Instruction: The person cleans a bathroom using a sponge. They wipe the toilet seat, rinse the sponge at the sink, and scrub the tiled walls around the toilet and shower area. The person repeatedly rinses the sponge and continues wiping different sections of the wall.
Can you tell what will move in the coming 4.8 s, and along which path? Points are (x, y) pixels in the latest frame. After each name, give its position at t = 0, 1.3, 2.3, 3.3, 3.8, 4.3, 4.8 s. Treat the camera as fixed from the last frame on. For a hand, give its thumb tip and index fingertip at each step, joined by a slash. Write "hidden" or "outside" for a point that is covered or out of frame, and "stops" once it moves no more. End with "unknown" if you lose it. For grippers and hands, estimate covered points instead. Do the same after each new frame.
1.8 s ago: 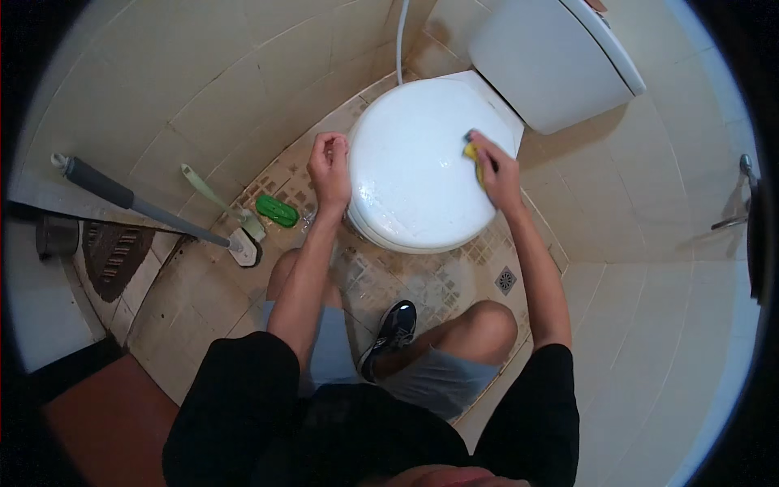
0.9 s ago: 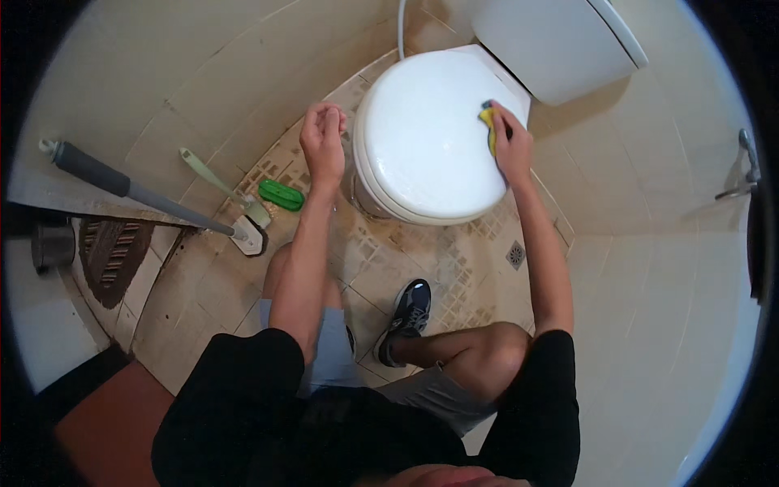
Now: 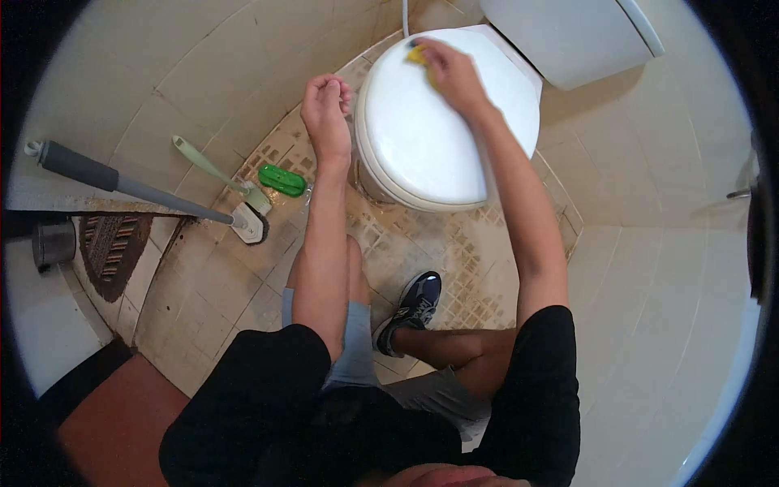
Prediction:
yellow sponge: (421, 60) (484, 111) (438, 171) (417, 31) (360, 128) (468, 201) (503, 82)
green scouring pad: (416, 45) (487, 92) (420, 141) hidden hidden (465, 179) (503, 73)
left hand: (333, 80)/(339, 79) (357, 81)/(362, 82) (331, 80)/(336, 78) (309, 102)/(318, 98) (280, 108)/(296, 101) (302, 97)/(314, 94) (312, 98)/(322, 97)
right hand: (427, 55)/(419, 42) (480, 115)/(494, 91) (441, 172)/(431, 132) (406, 29)/(419, 22) (353, 136)/(351, 113) (470, 204)/(465, 184) (501, 83)/(504, 69)

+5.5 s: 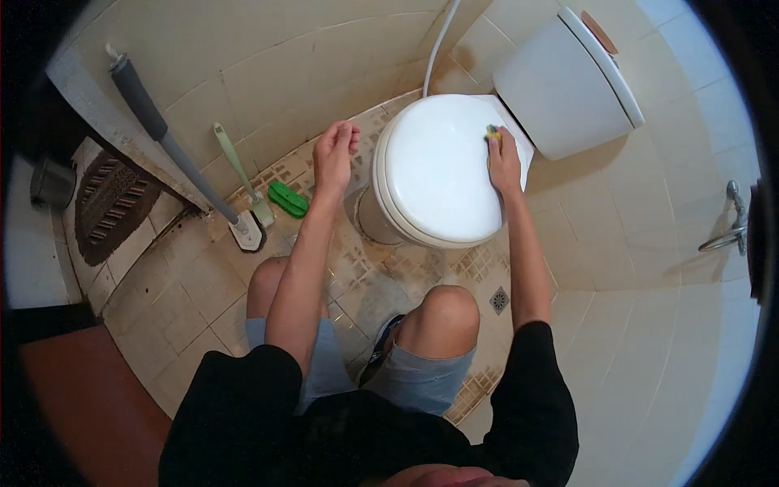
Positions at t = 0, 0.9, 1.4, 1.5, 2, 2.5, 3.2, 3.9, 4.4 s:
yellow sponge: (494, 138) (465, 112) (429, 184) (432, 190) (436, 189) (435, 190) (502, 193) hidden hidden
green scouring pad: (492, 130) (468, 100) (430, 151) (434, 154) (454, 150) (448, 167) (496, 196) hidden hidden
left hand: (346, 123)/(360, 129) (353, 122)/(373, 137) (406, 148)/(405, 149) (414, 154)/(409, 147) (416, 182)/(410, 167) (419, 185)/(415, 167) (492, 192)/(463, 194) unknown
right hand: (493, 139)/(496, 129) (457, 112)/(470, 98) (423, 190)/(437, 137) (449, 169)/(456, 139) (467, 159)/(470, 150) (463, 165)/(465, 166) (510, 197)/(507, 193) unknown

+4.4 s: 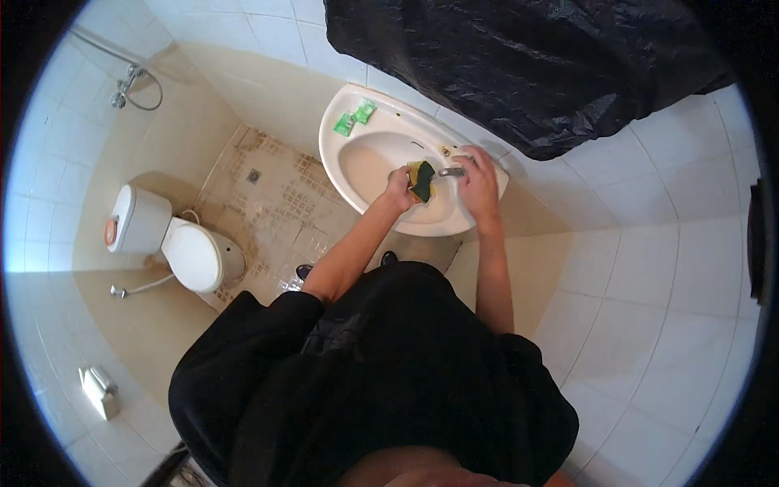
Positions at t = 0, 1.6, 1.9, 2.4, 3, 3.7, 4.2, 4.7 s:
left hand: (412, 167)/(427, 168) (410, 180)/(411, 180) (417, 177)/(417, 178) (410, 174)/(413, 176) (409, 173)/(413, 175) (408, 176)/(413, 173) (412, 176)/(412, 175) (415, 173)/(423, 176)
right hand: (466, 174)/(458, 161) (418, 187)/(423, 170) (419, 195)/(427, 170) (420, 191)/(428, 170) (424, 187)/(428, 170) (418, 191)/(419, 179) (418, 193)/(422, 188) (412, 191)/(427, 175)

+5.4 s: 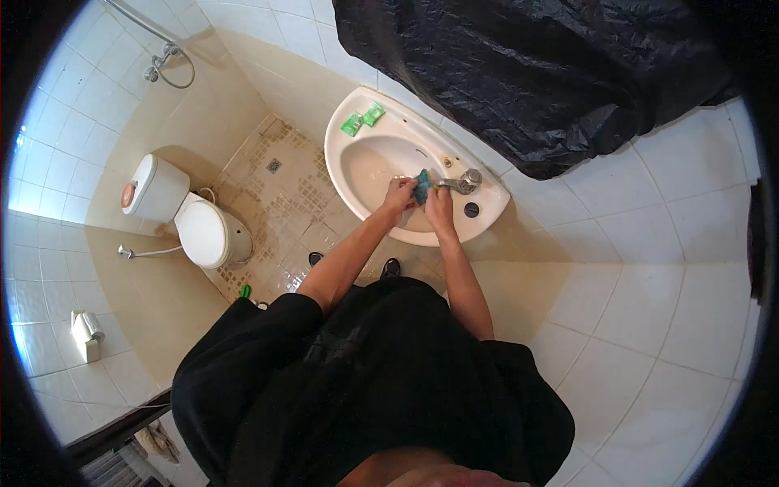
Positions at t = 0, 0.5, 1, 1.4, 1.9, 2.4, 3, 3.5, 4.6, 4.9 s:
yellow sponge: (416, 195) (417, 184) (417, 191) (421, 193) (414, 191) (416, 207) (419, 208) (427, 204) (378, 182) (371, 170)
green scouring pad: (421, 186) (424, 186) (413, 189) (416, 191) (419, 195) (416, 196) (419, 197) (430, 195) (391, 169) (378, 147)
left hand: (415, 178)/(415, 181) (407, 172)/(412, 175) (409, 178)/(412, 179) (414, 177)/(417, 177) (415, 180)/(424, 187) (412, 181)/(426, 185) (414, 179)/(426, 185) (421, 175)/(436, 174) (359, 163)/(378, 167) (352, 151)/(374, 156)
right hand: (429, 186)/(434, 186) (425, 187)/(430, 181) (424, 188)/(421, 181) (428, 187)/(421, 183) (418, 197)/(422, 189) (476, 188)/(478, 171) (466, 186)/(480, 172) (457, 178)/(482, 184) (396, 170)/(399, 164) (381, 162)/(382, 151)

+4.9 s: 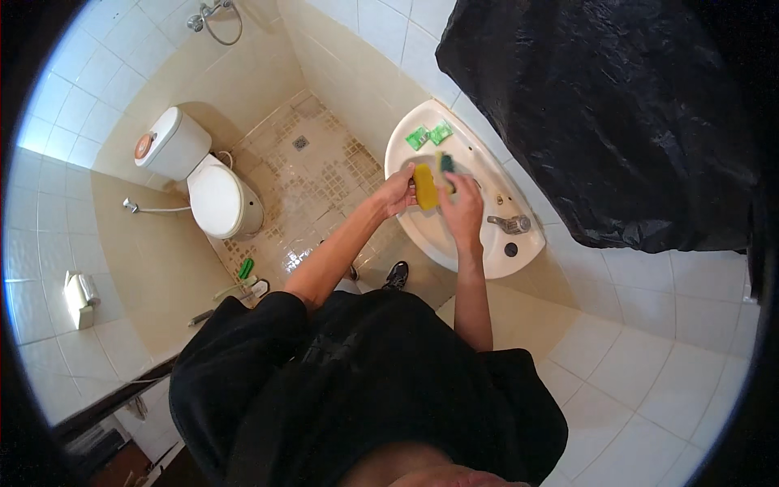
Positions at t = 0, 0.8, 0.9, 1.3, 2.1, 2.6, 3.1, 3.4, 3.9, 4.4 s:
yellow sponge: (425, 186) (342, 157) (328, 154) (303, 149) (285, 148) (289, 140) (273, 101) (266, 97) (218, 101) (158, 99)
green scouring pad: (444, 170) (349, 143) (353, 128) (272, 140) (298, 72) (276, 130) (285, 29) (244, 86) (227, 46) (158, 94)
left hand: (411, 163)/(430, 172) (321, 137)/(344, 141) (307, 138)/(330, 139) (280, 137)/(300, 134) (261, 142)/(282, 138) (276, 133)/(290, 131) (251, 98)/(269, 95) (251, 94)/(259, 90) (202, 101)/(216, 94) (151, 102)/(159, 92)
right hand: (444, 187)/(447, 176) (359, 140)/(361, 138) (359, 122)/(361, 121) (281, 148)/(280, 136) (293, 91)/(294, 81) (280, 141)/(277, 130) (280, 48)/(282, 44) (252, 92)/(251, 83) (225, 51)/(228, 49) (153, 98)/(144, 91)

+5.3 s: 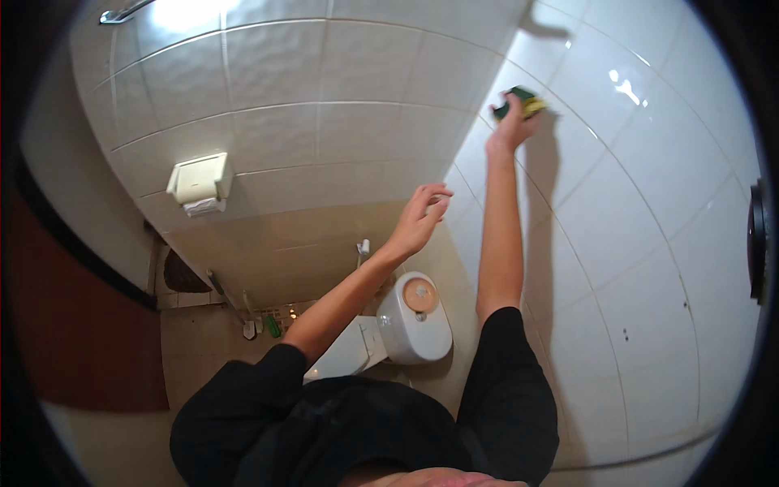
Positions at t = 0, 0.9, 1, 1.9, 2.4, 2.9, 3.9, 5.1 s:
yellow sponge: (527, 106) (411, 59) (399, 16) (274, 22) (277, 120) hidden hidden hidden
green scouring pad: (516, 100) (414, 65) (405, 22) (277, 22) (277, 120) (193, 110) (195, 95) (144, 132)
left hand: (442, 201)/(448, 195) (159, 152)/(166, 140) (152, 135)/(157, 118) (146, 185)/(144, 169) (162, 242)/(159, 233) (210, 238)/(207, 228) (153, 174)/(160, 156) (141, 168)/(138, 143)
right hand: (513, 96)/(534, 96) (391, 60)/(419, 54) (385, 28)/(415, 21) (276, 41)/(272, 19) (292, 118)/(269, 119) (214, 106)/(189, 103) (209, 94)/(182, 93) (162, 132)/(136, 130)

